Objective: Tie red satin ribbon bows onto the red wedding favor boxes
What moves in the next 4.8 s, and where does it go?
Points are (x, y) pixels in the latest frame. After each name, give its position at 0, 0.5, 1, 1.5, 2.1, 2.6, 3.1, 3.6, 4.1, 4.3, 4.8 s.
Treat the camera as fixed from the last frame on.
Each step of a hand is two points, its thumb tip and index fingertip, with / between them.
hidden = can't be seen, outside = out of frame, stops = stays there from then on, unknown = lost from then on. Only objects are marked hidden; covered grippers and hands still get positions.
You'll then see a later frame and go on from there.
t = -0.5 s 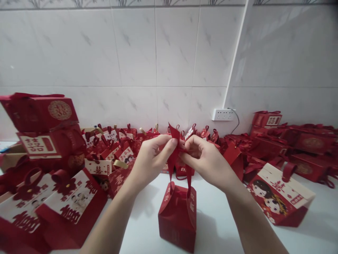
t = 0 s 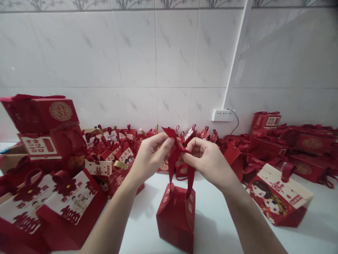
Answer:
small red cube favor box: (176, 219) (179, 221) (178, 223) (180, 225) (181, 225) (183, 232) (187, 245) (185, 248) (184, 253) outside outside
red satin ribbon: (177, 150) (176, 149) (179, 148) (189, 194) (193, 213) (192, 213) (186, 221) (185, 224) (187, 234) (190, 242) (180, 229)
left hand: (174, 139)/(177, 147) (173, 137)/(172, 148) (168, 136)/(174, 137) (145, 171)/(143, 176) (134, 204)/(133, 211) (171, 208)/(166, 218) (170, 232)/(159, 241) (172, 219)/(161, 227) (171, 227)/(156, 230) (173, 235)/(158, 247) (175, 238)/(169, 243)
right hand: (181, 155)/(188, 155) (179, 152)/(179, 146) (187, 145)/(187, 142) (259, 204)/(259, 199) outside (212, 220)/(212, 227) (204, 214)/(202, 209) (199, 219)/(212, 229) (204, 240)/(219, 251) outside (186, 225)/(182, 233)

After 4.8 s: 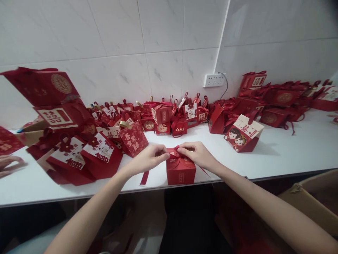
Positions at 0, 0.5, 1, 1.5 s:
left hand: (171, 154)/(168, 159) (168, 159)/(173, 156) (172, 155)/(164, 157) (174, 149)/(175, 152)
right hand: (178, 149)/(176, 155) (179, 152)/(172, 153) (178, 152)/(177, 145) (177, 152)/(173, 151)

